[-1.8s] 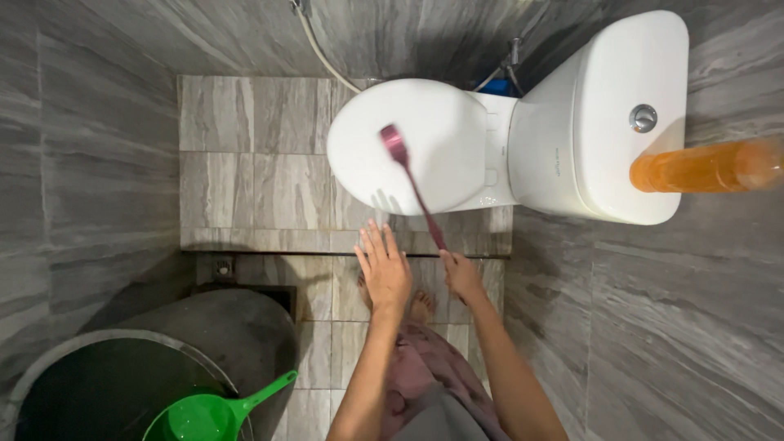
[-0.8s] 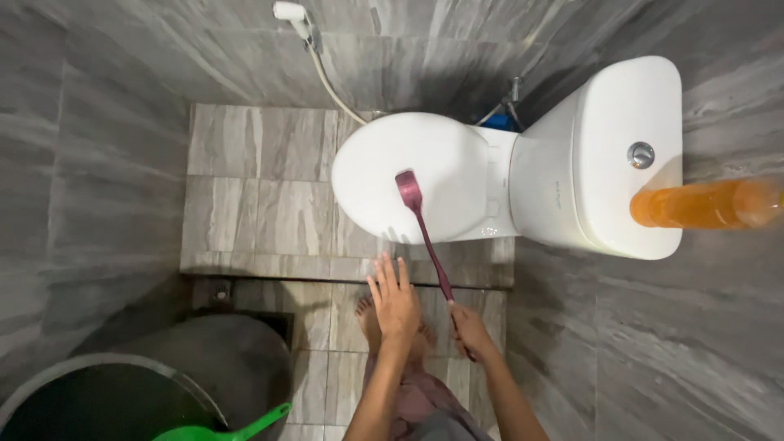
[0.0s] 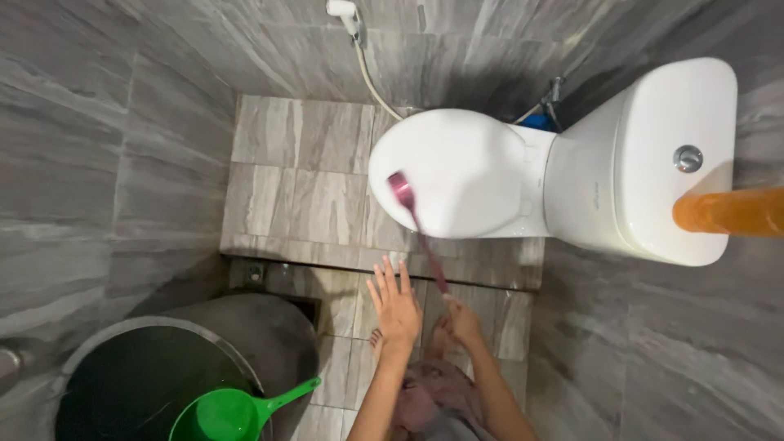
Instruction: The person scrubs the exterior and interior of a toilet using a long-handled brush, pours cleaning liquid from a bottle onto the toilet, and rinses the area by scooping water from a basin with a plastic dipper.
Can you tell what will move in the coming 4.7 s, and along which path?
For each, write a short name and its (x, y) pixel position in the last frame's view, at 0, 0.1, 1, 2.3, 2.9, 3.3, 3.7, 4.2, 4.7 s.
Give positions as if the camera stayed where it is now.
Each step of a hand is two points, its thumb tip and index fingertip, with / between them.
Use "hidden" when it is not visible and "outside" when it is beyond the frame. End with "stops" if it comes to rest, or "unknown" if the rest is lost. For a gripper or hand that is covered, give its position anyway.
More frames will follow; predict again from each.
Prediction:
maroon long-handled toilet brush: (424, 241) (466, 233) (441, 244) (413, 214) (412, 224) (404, 210) (395, 225) (398, 221) (435, 243)
left hand: (411, 291)/(398, 260) (407, 290)/(395, 260) (425, 292)/(417, 261) (399, 285)/(388, 260) (404, 289)/(396, 263) (400, 288)/(392, 261) (388, 286)/(376, 256) (384, 283)/(371, 256) (400, 284)/(394, 256)
right hand: (446, 291)/(443, 302) (452, 286)/(449, 296) (453, 300)/(447, 319) (422, 275)/(419, 292) (425, 291)/(425, 303) (419, 272)/(418, 289) (412, 287)/(412, 305) (414, 284)/(415, 296) (445, 309)/(443, 319)

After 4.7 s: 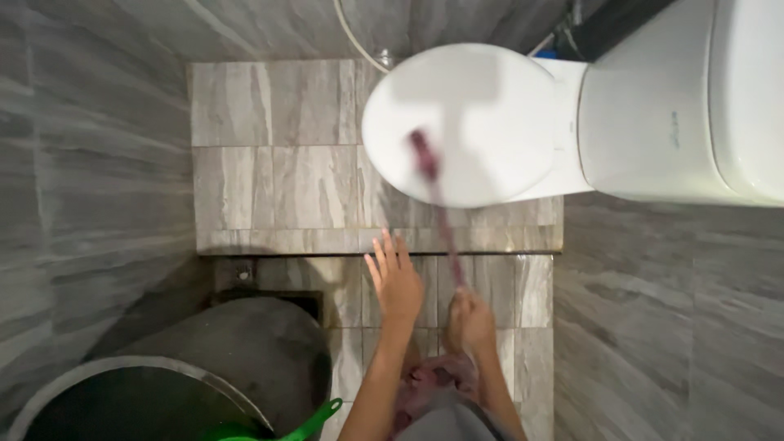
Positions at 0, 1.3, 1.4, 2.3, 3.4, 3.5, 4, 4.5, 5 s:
maroon long-handled toilet brush: (441, 214) (466, 248) (466, 250) (451, 240) (521, 246) (524, 227) (536, 239) (506, 228) (503, 165)
left hand: (408, 268)/(396, 236) (432, 280)/(425, 239) (431, 277)/(425, 239) (431, 283)/(427, 244) (481, 290)/(489, 251) (486, 287)/(493, 250) (498, 285)/(503, 250) (502, 277)/(507, 238) (501, 247)/(506, 205)
right hand: (462, 290)/(460, 300) (471, 325)/(470, 331) (467, 326)/(467, 327) (480, 315)/(480, 309) (518, 322)/(516, 314) (518, 307)/(509, 306) (524, 318)/(512, 324) (521, 309)/(518, 306) (518, 249)/(510, 268)

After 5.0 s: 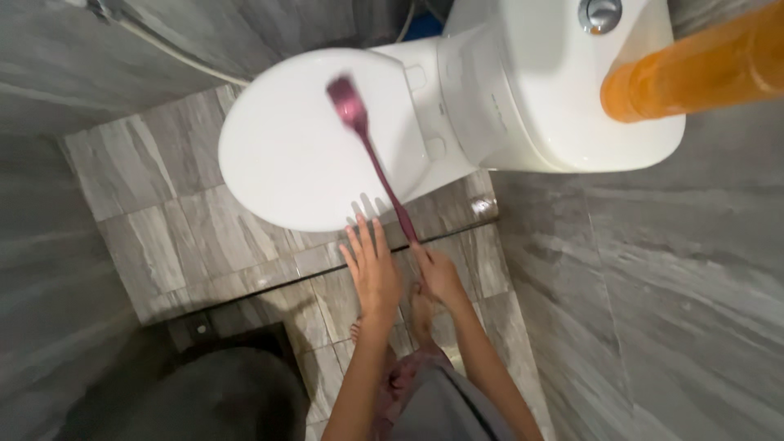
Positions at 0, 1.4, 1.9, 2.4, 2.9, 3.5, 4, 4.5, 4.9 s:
maroon long-handled toilet brush: (379, 170) (350, 139) (334, 128) (331, 183) (310, 201) (307, 197) (290, 180) (307, 157) (324, 181)
left hand: (385, 258)/(372, 219) (342, 261)/(318, 221) (312, 270)/(285, 242) (315, 285)/(291, 252) (311, 294)/(290, 261) (294, 289)/(273, 261) (298, 285)/(275, 254) (309, 283)/(288, 251) (323, 270)/(305, 236)
right hand: (415, 247)/(419, 264) (377, 214)/(375, 235) (353, 200)/(357, 230) (364, 267)/(367, 276) (350, 274)/(355, 283) (341, 270)/(354, 278) (328, 248)/(336, 251) (344, 229)/(354, 247) (366, 252)/(378, 264)

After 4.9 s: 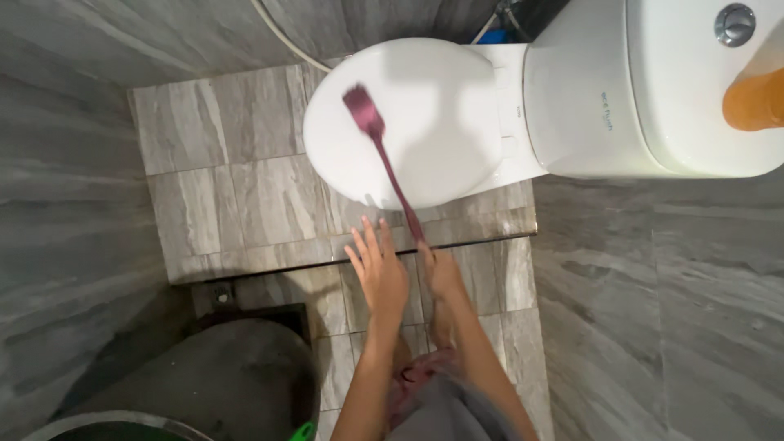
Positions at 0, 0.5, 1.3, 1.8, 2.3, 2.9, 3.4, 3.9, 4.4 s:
maroon long-handled toilet brush: (390, 172) (408, 180) (421, 142) (357, 190) (389, 217) (422, 224) (390, 241) (388, 231) (432, 258)
left hand: (389, 256)/(381, 218) (406, 250)/(399, 206) (425, 244)/(414, 199) (386, 246)/(363, 215) (372, 270)/(353, 236) (388, 325)/(385, 282) (390, 337)/(383, 296) (409, 336)/(401, 296) (437, 338)/(431, 299)
right hand: (421, 248)/(426, 263) (447, 256)/(446, 258) (453, 216)/(455, 236) (414, 236)/(428, 253) (439, 282)/(443, 284) (454, 293)/(457, 292) (443, 300)/(458, 306) (444, 291)/(454, 291) (460, 334)/(458, 336)

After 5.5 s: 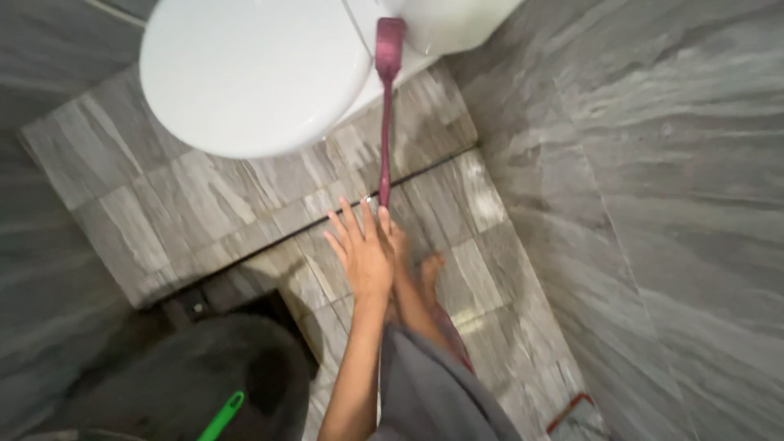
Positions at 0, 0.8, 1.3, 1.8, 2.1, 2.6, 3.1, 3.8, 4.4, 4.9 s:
maroon long-handled toilet brush: (386, 129) (379, 127) (386, 110) (378, 131) (379, 132) (395, 87) (422, 86) (439, 112) (423, 76) (419, 85)
left hand: (382, 226)/(362, 200) (381, 228)/(358, 194) (375, 229)/(361, 188) (386, 214)/(363, 182) (383, 212)/(359, 182) (381, 215)/(379, 169) (395, 197)/(388, 149) (386, 193)/(379, 146) (386, 213)/(377, 166) (395, 207)/(387, 162)
right hand: (377, 215)/(374, 225) (368, 208)/(363, 233) (399, 188)/(395, 218) (379, 207)/(374, 240) (376, 207)/(360, 244) (413, 167)/(414, 193) (454, 166)/(464, 185) (472, 177)/(482, 197) (460, 147)/(469, 166) (455, 176)/(456, 148)

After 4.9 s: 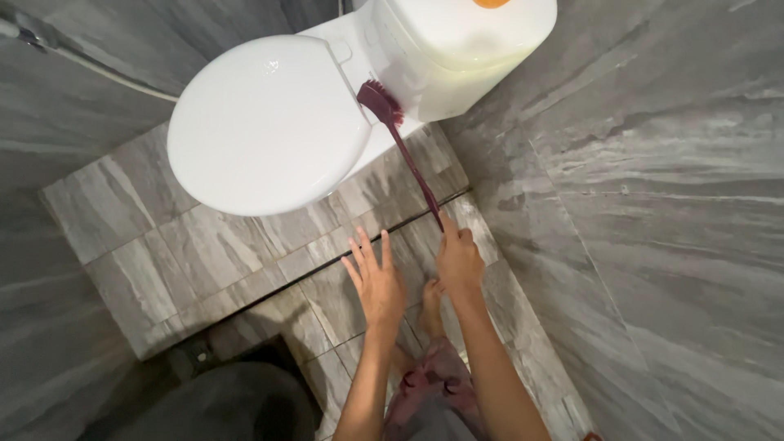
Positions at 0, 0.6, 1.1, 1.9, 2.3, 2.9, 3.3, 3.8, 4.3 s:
maroon long-handled toilet brush: (408, 159) (388, 132) (390, 130) (367, 77) (345, 61) (323, 48) (333, 49) (365, 55) (365, 64)
left hand: (390, 271)/(381, 231) (394, 251)/(387, 213) (383, 252)/(372, 217) (375, 184)/(360, 146) (364, 169)/(347, 125) (362, 173)/(344, 133) (363, 176)/(346, 133) (372, 179)/(354, 138) (375, 180)/(360, 137)
right hand: (445, 238)/(444, 213) (424, 220)/(420, 194) (428, 217)/(423, 192) (391, 158)/(396, 134) (380, 143)/(380, 116) (367, 131)/(367, 105) (376, 131)/(374, 100) (394, 140)/(395, 111) (401, 145)/(401, 116)

